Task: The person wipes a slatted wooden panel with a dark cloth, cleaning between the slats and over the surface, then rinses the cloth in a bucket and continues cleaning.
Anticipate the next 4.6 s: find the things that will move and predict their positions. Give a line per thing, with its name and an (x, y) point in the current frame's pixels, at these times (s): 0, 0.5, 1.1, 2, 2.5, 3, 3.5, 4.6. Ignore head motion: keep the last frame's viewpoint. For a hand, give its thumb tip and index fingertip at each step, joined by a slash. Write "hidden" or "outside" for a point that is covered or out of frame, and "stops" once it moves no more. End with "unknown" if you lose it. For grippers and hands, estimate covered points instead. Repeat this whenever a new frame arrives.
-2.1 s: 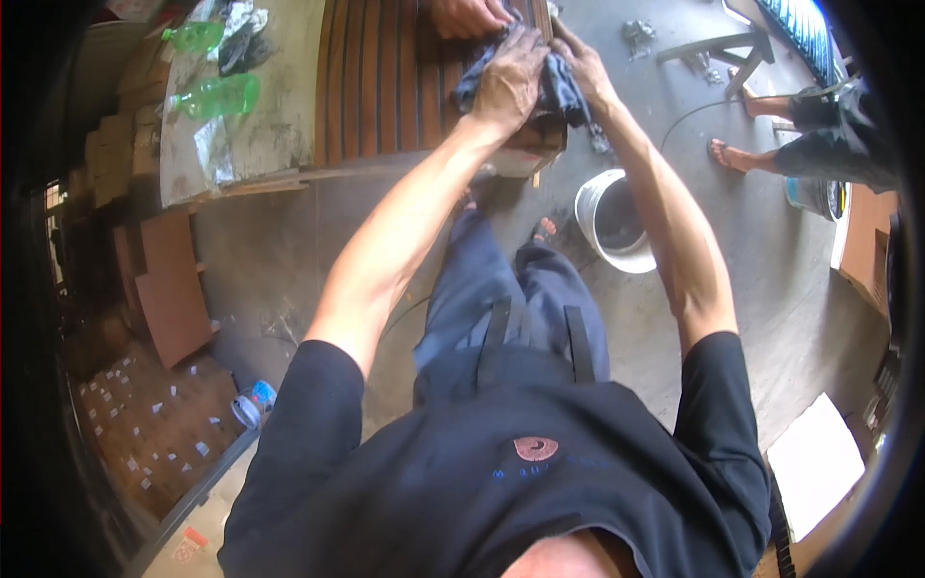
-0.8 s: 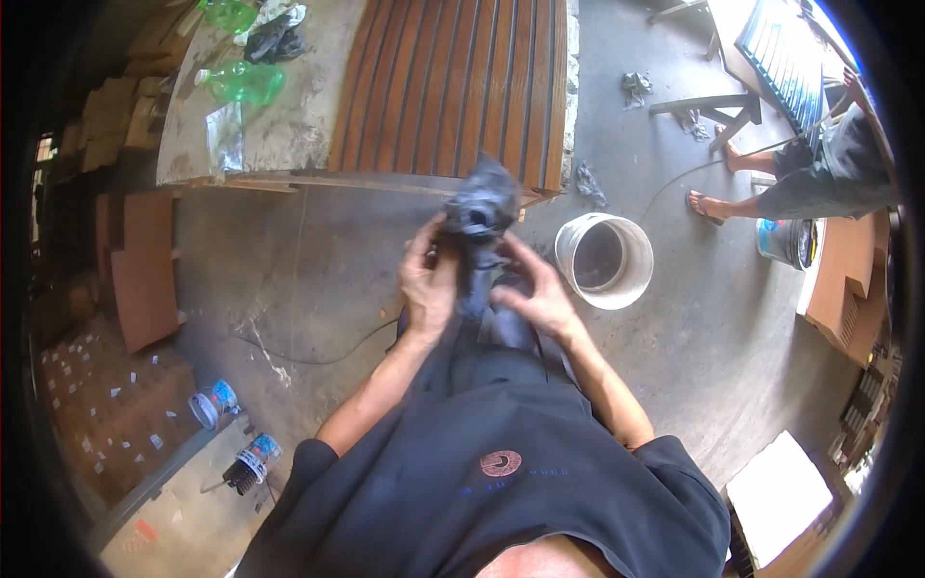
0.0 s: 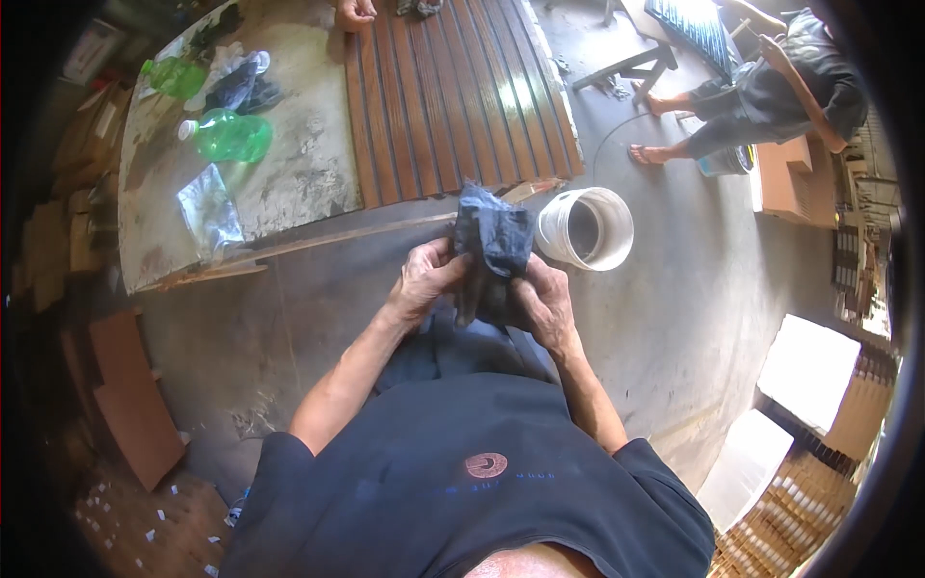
dark blue-grey cloth: (491, 246) (501, 226) (582, 204) (554, 151) (558, 144) (557, 163) (551, 150) (555, 261)
left hand: (461, 247)/(471, 251) (483, 203)/(498, 199) (563, 191)/(566, 182) (457, 172)/(474, 145) (458, 169)/(477, 141) (454, 171)/(475, 143) (455, 169)/(474, 142) (461, 170)/(479, 144)
right hand: (521, 279)/(505, 257) (533, 250)/(522, 232) (599, 217)/(586, 209) (555, 178)/(551, 154) (559, 176)/(554, 156) (556, 182)/(551, 162) (555, 172)/(550, 153) (567, 268)/(565, 261)

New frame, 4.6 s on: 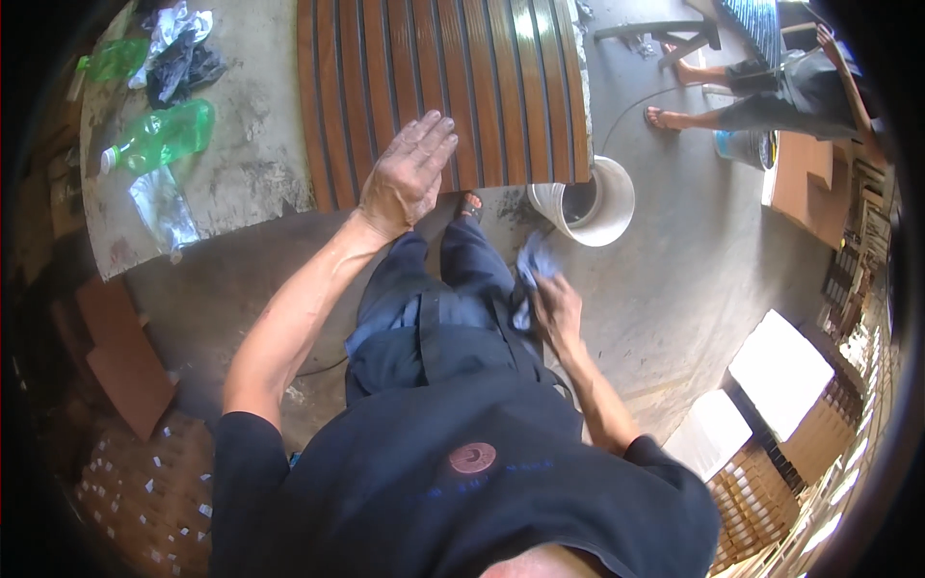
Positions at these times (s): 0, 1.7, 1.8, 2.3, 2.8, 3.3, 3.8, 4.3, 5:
dark blue-grey cloth: (535, 269) (317, 7) (376, 109) outside (423, 3) (461, 95) outside (525, 0) outside
left hand: (431, 166)/(456, 136) (353, 175)/(321, 139) (355, 172)/(323, 136) (352, 176)/(324, 135) (350, 177)/(324, 140) (345, 175)/(319, 137) (343, 174)/(319, 136) (350, 170)/(325, 132) (349, 205)/(288, 160)
right hand: (546, 279)/(545, 271) (340, 23)/outside (395, 132)/(373, 98) outside (419, 22)/outside (470, 107)/(454, 68) outside (540, 28)/(537, 1) (394, 6)/outside

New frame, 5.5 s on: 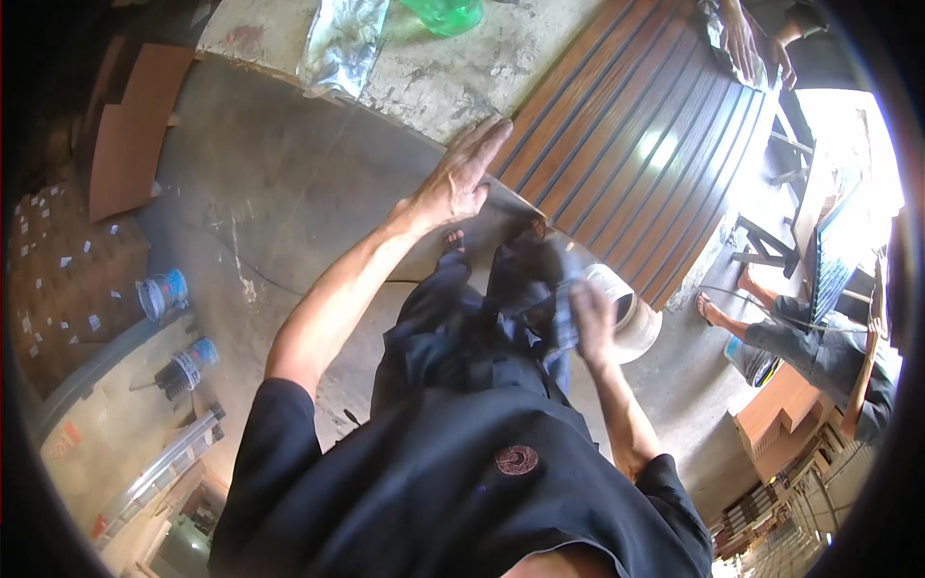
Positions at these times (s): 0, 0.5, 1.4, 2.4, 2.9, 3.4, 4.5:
dark blue-grey cloth: (561, 296) (552, 145) (631, 277) (645, 261) (625, 255) (600, 294) (656, 262)
left hand: (496, 185)/(511, 122) (502, 195)/(507, 123) (528, 195)/(535, 130) (530, 192)/(539, 125) (522, 191)/(529, 119) (532, 210)/(541, 140) (530, 207)/(540, 135)
right hand: (568, 282)/(562, 261) (542, 176)/(553, 145) (626, 291)/(639, 276) (649, 269)/(660, 261) (631, 254)/(640, 249) (605, 287)/(609, 289) (658, 266)/(668, 256)

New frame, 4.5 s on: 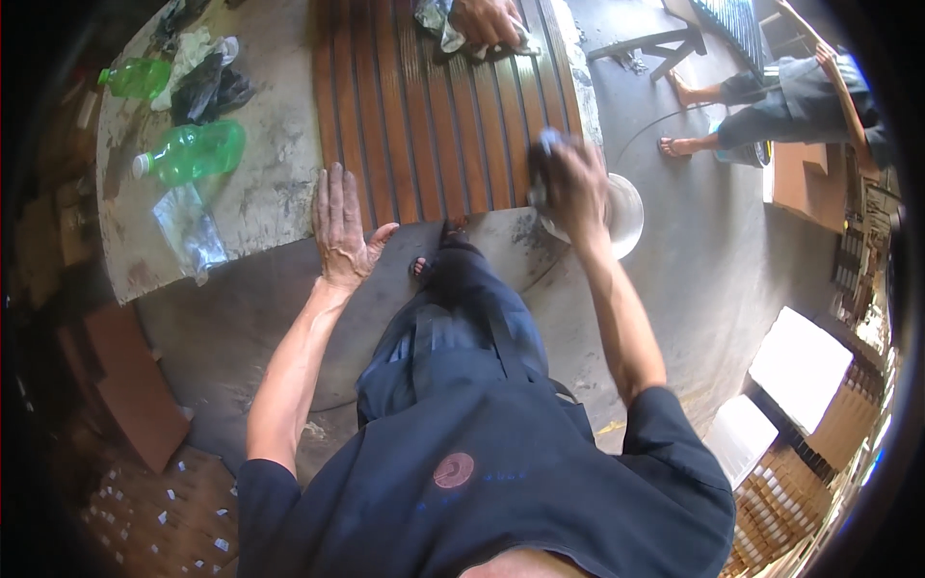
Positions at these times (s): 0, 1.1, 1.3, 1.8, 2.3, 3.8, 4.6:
dark blue-grey cloth: (546, 162) (532, 173) (533, 163) (530, 155) (541, 185) (342, 94) (342, 94)
left hand: (399, 223)/(351, 168) (393, 225)/(344, 172) (396, 222)/(348, 167) (395, 222)/(346, 169) (395, 225)/(345, 172) (408, 217)/(326, 187) (412, 212)/(321, 192)
right hand: (553, 162)/(551, 146) (541, 167)/(543, 154) (543, 149)/(544, 136) (539, 143)/(542, 129) (554, 169)/(555, 152) (341, 95)/(335, 89) (350, 120)/(338, 119)

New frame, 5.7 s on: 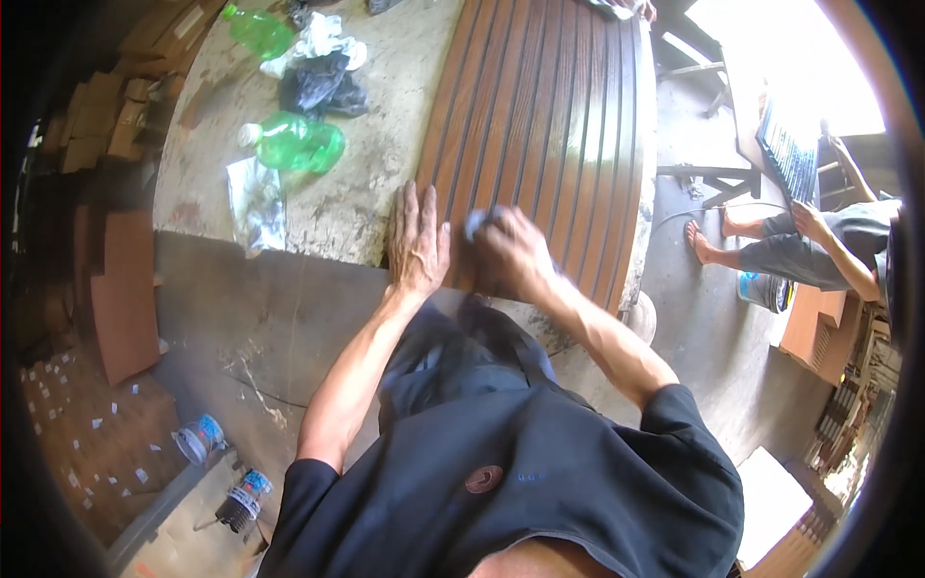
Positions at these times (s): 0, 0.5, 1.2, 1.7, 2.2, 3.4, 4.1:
dark blue-grey cloth: (478, 231) (513, 135) (537, 180) (560, 170) (546, 214) (200, 156) (218, 143)
folded white cloth: (256, 205) (256, 205) (256, 205) (256, 205) (256, 205) (256, 205) (309, 252)
left hand: (444, 221)/(428, 184) (440, 221)/(427, 184) (441, 218)/(428, 181) (463, 180)/(459, 144) (472, 181)/(466, 145) (183, 156)/(186, 149) (295, 243)/(301, 232)
right hand: (489, 245)/(487, 225) (520, 158)/(525, 140) (541, 201)/(548, 181) (560, 184)/(567, 170) (541, 216)/(547, 210) (293, 222)/(308, 201) (318, 252)/(327, 227)

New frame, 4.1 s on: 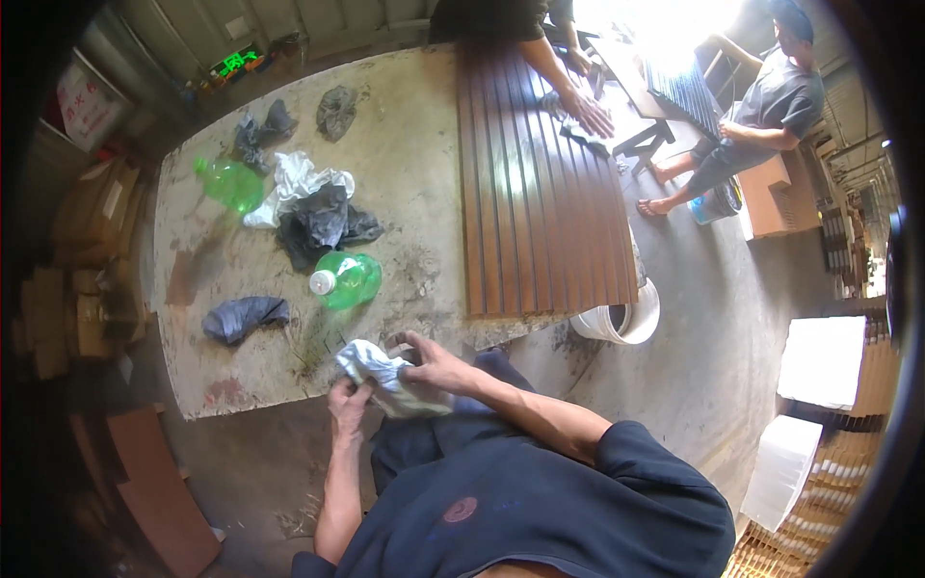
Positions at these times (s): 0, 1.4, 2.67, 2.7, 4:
folded white cloth: (387, 379) (524, 281) (500, 281) (513, 280) (622, 246)
left hand: (369, 377)/(366, 366) (499, 319)/(482, 287) (493, 313)/(472, 283) (493, 312)/(472, 282) (497, 312)/(482, 279)
right hand: (404, 372)/(395, 350) (548, 307)/(529, 282) (507, 287)/(491, 263) (518, 298)/(502, 272) (598, 258)/(609, 236)

